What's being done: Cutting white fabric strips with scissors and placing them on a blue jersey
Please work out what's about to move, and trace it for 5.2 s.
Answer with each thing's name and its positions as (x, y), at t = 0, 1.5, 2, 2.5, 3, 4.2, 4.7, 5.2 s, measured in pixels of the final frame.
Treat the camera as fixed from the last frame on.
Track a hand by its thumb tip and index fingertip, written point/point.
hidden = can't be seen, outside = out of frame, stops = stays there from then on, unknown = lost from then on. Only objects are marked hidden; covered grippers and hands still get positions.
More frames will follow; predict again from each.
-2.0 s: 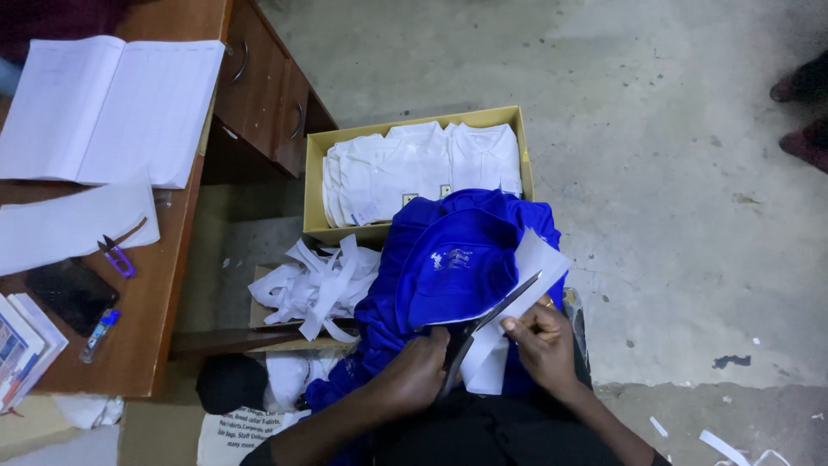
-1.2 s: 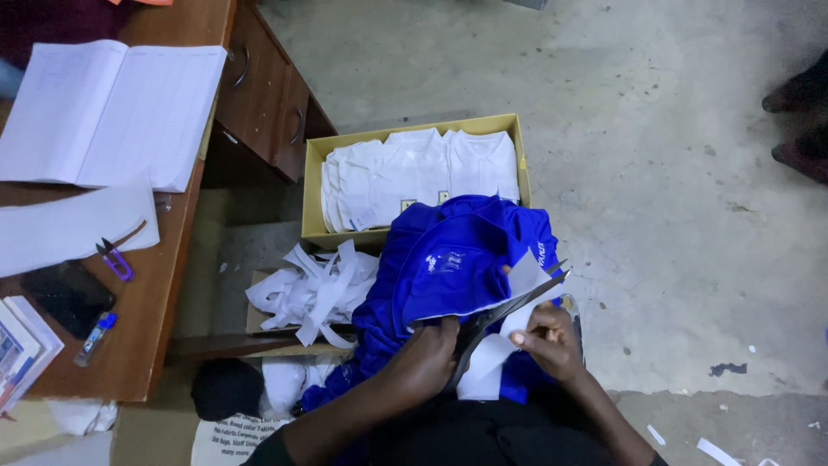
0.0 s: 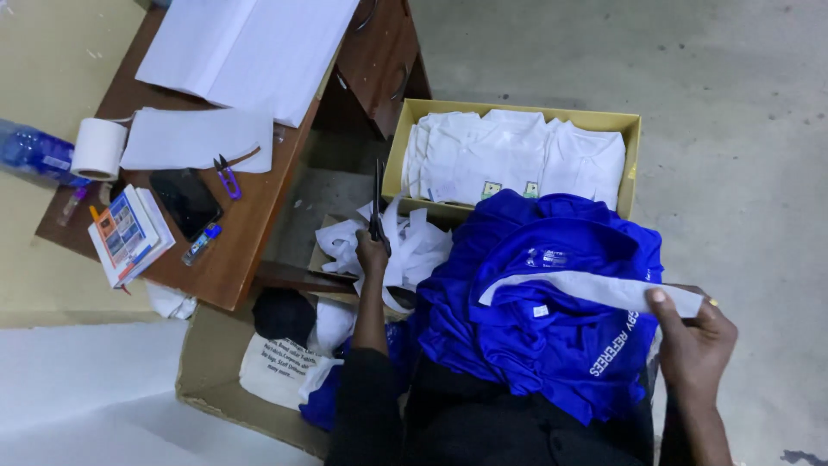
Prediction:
large black-handled scissors: (376, 214) (552, 321) (550, 352) (568, 343) (489, 219) (548, 223) (556, 130) (518, 210)
blue jersey: (524, 291) (562, 271) (534, 287) (527, 286) (544, 278) (548, 268) (563, 266) (562, 255)
white fabric strip: (589, 287) (701, 240) (629, 266) (593, 267) (611, 262) (601, 241) (586, 279) (590, 258)
left hand: (380, 233)/(373, 236) (562, 359)/(553, 338) (543, 393)/(536, 369) (572, 390)/(557, 379) (499, 249)/(481, 230) (555, 253)/(534, 227) (578, 198)/(565, 175) (547, 243)/(530, 246)
right hand: (655, 291)/(656, 291) (759, 294)/(743, 311) (653, 304)/(647, 290) (621, 320)/(617, 289) (692, 302)/(699, 303) (643, 277)/(648, 281) (589, 317)/(592, 316) (588, 271)/(582, 282)

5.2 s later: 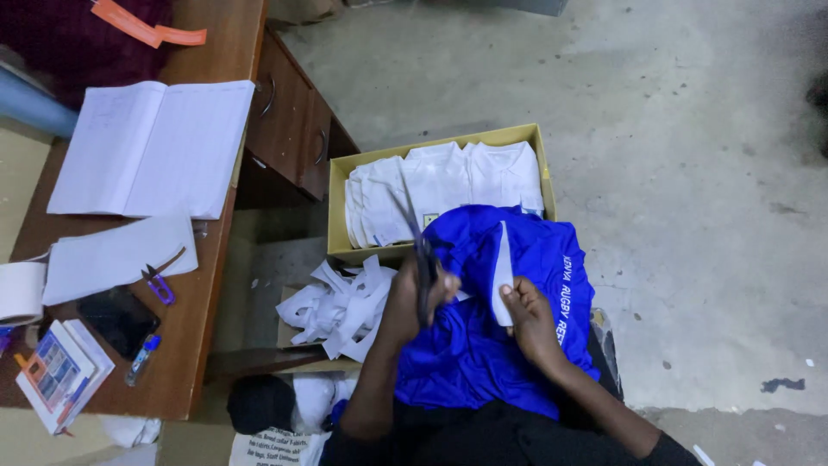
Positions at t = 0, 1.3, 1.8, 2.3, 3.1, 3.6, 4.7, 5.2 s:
large black-handled scissors: (420, 252) (466, 358) (463, 362) (458, 356) (454, 370) (456, 362) (455, 314) (454, 299)
blue jersey: (479, 278) (426, 306) (412, 302) (406, 297) (397, 288) (394, 293) (426, 275) (428, 271)
white fabric strip: (502, 274) (489, 265) (479, 270) (473, 277) (471, 289) (470, 296) (467, 304) (469, 303)
left hand: (452, 275)/(440, 281) (465, 407)/(453, 400) (465, 416)/(452, 403) (467, 396)/(455, 393) (458, 415)/(448, 406) (463, 402)/(466, 415) (470, 348)/(476, 351) (465, 333)/(467, 343)
right hand: (504, 287)/(503, 298) (495, 262)/(496, 278) (484, 273)/(482, 276) (472, 289)/(477, 299) (468, 310)/(471, 319) (470, 320)/(473, 328) (476, 353)/(479, 363) (474, 350)/(480, 361)

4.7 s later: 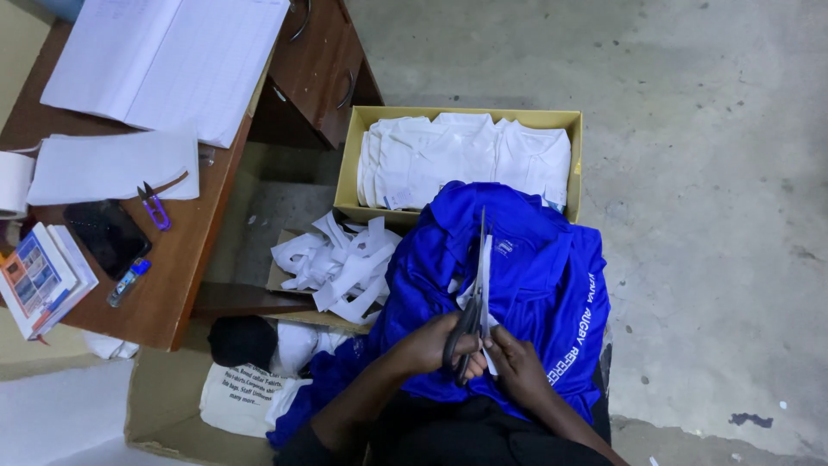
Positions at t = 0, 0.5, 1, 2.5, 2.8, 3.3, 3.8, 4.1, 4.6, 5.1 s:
large black-handled scissors: (474, 300) (478, 286) (462, 271) (444, 286) (351, 224) (428, 275) (445, 251) (453, 272) (421, 217) (463, 237)
blue jersey: (472, 265) (476, 262) (486, 261) (348, 428) stops
blue jersey: (573, 317) (573, 317) (573, 317) (573, 317) (498, 306) (530, 311) (518, 312) (527, 323) (519, 317) (531, 321)
white fabric strip: (485, 291) (488, 290) (478, 301) (451, 336) hidden hidden hidden hidden hidden hidden
left hand: (484, 340)/(489, 343) (483, 325)/(482, 334) (471, 310)/(473, 306) (455, 327)/(435, 300) (349, 258)/(336, 255) (455, 293)/(431, 267) (480, 314)/(490, 255) (495, 351)/(500, 319) (429, 259)/(399, 245) (495, 288)/(480, 255)
right hand: (485, 343)/(486, 353) (485, 340)/(488, 352) (480, 347)/(487, 358) (456, 346)/(453, 347) (596, 301)/(612, 294) (584, 285)/(584, 302) (588, 306)/(599, 313) (548, 290)/(554, 313) (637, 276)/(630, 282) (627, 253)/(628, 243)

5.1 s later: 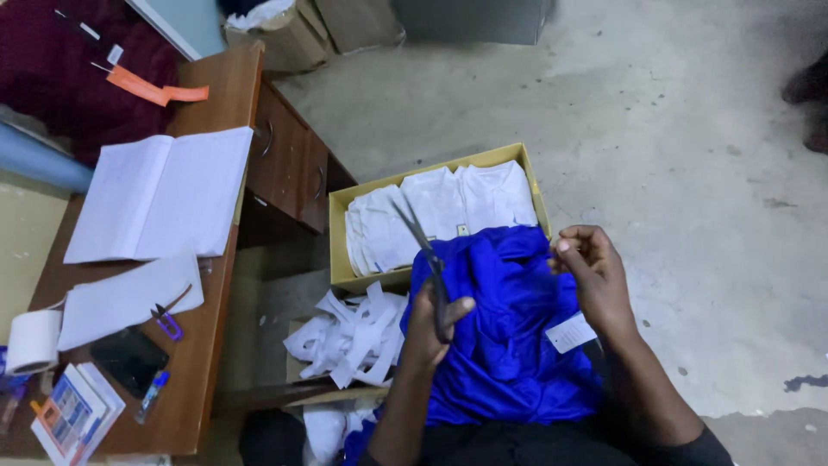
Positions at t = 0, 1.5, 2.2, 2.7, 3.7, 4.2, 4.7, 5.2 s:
large black-handled scissors: (432, 265) (398, 260) (402, 242) (469, 270) (464, 271) (479, 354) (474, 360) (480, 364)
blue jersey: (505, 324) (496, 321) (488, 320) (487, 331) (501, 312) (464, 311) (457, 315) (459, 321)
white fabric strip: hidden hidden (527, 318) (526, 273) (535, 253) (541, 270) (548, 276) (551, 287)
left hand: (470, 303)/(452, 279) (453, 312)/(449, 274) (411, 270)/(390, 266) (483, 303)/(466, 288) (472, 304)/(451, 293) (463, 386)/(456, 371) (468, 411)/(462, 389) (473, 411)/(469, 397)
right hand: (563, 242)/(564, 235) (512, 340)/(493, 331) (557, 322)/(530, 302) (547, 254)/(546, 252) (466, 346)/(465, 293) (537, 277)/(533, 261) (560, 289)/(562, 262) (561, 301)/(557, 276)

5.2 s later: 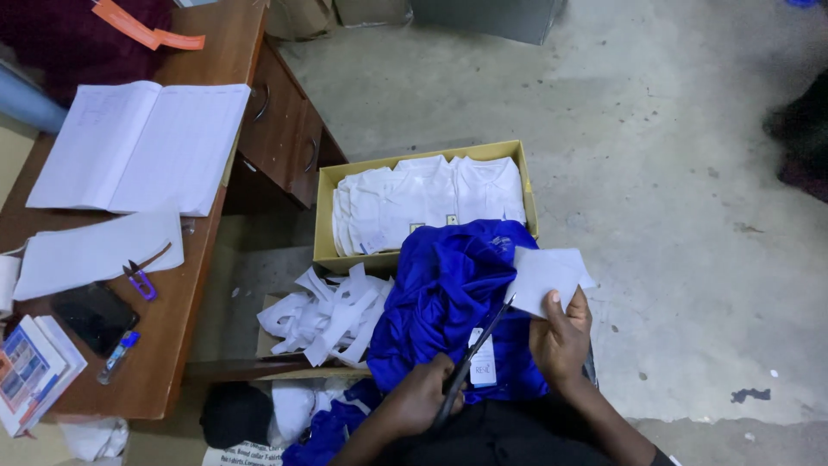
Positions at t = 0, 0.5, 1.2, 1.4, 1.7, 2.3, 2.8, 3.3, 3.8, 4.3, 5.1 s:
large black-handled scissors: (471, 352) (466, 337) (437, 355) (445, 365) (448, 366) (464, 362) (472, 364) (479, 353) (484, 353) (485, 351) (496, 345)
blue jersey: (453, 308) (459, 301) (474, 299) (467, 297) (466, 295) (463, 292) (461, 293) (464, 288) (465, 291) (468, 288) (460, 292)
white fabric strip: (546, 278) (542, 289) (537, 291) (533, 293) (527, 304) (521, 324) (521, 332) (532, 316) (547, 318) (543, 315) (541, 299)
left hand: (462, 398)/(458, 384) (448, 382)/(441, 360) (395, 390)/(397, 368) (421, 409)/(411, 387) (417, 404)/(413, 385) (443, 405)/(430, 387) (443, 408)/(437, 387) (442, 393)/(443, 364) (449, 390)/(451, 368) (450, 390)/(455, 348) (479, 391)/(472, 366)
right hand: (556, 292)/(552, 268) (529, 325)/(529, 301) (526, 296)/(539, 310) (521, 306)/(534, 318) (513, 320)/(508, 315) (501, 346)/(512, 357) (488, 373)/(505, 387) (523, 335)/(524, 336) (522, 345)/(526, 350) (527, 340)/(525, 335) (519, 343)/(519, 351)

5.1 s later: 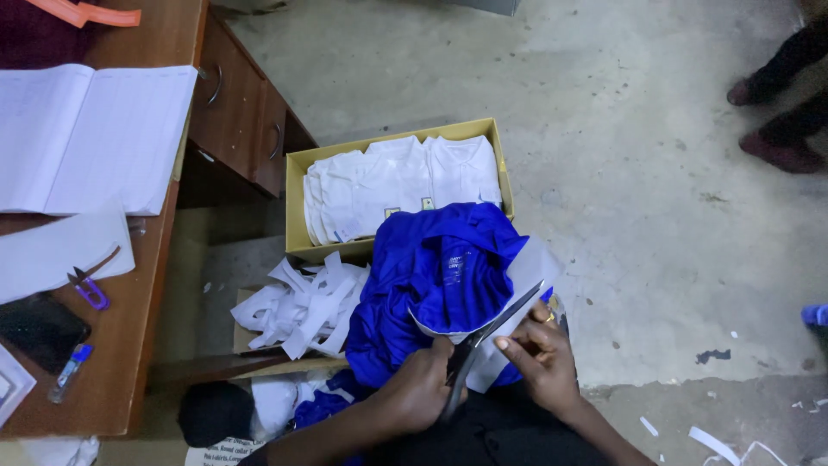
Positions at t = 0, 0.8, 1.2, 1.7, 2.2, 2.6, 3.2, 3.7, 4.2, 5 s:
large black-handled scissors: (476, 338) (458, 333) (420, 280) (429, 260) (438, 323) (453, 350) (443, 329) (411, 357) (418, 376) (421, 343)
blue jersey: (437, 287) (436, 281) (438, 296) (449, 306) (436, 298) (424, 297) (431, 286) (433, 288) (439, 292) (445, 291)
white fabric strip: (520, 291) (515, 275) (482, 303) (477, 317) (514, 263) (509, 257) (477, 292) (447, 309) (434, 310) (433, 314)
left hand: (460, 387)/(452, 360) (446, 372)/(441, 350) (472, 312)/(447, 339) (464, 309)/(444, 301) (450, 365)/(446, 347) (437, 403)/(430, 382) (431, 379)/(420, 370) (385, 403)/(381, 383) (419, 422)/(408, 420) (427, 389)/(433, 398)
right hand: (499, 338)/(499, 346) (575, 279)/(578, 292) (503, 359)/(512, 372) (521, 330)/(518, 309) (524, 271)/(511, 268) (507, 291)/(515, 282) (473, 321)/(477, 299) (463, 341)/(462, 326) (437, 356)/(455, 361) (448, 386)/(466, 394)

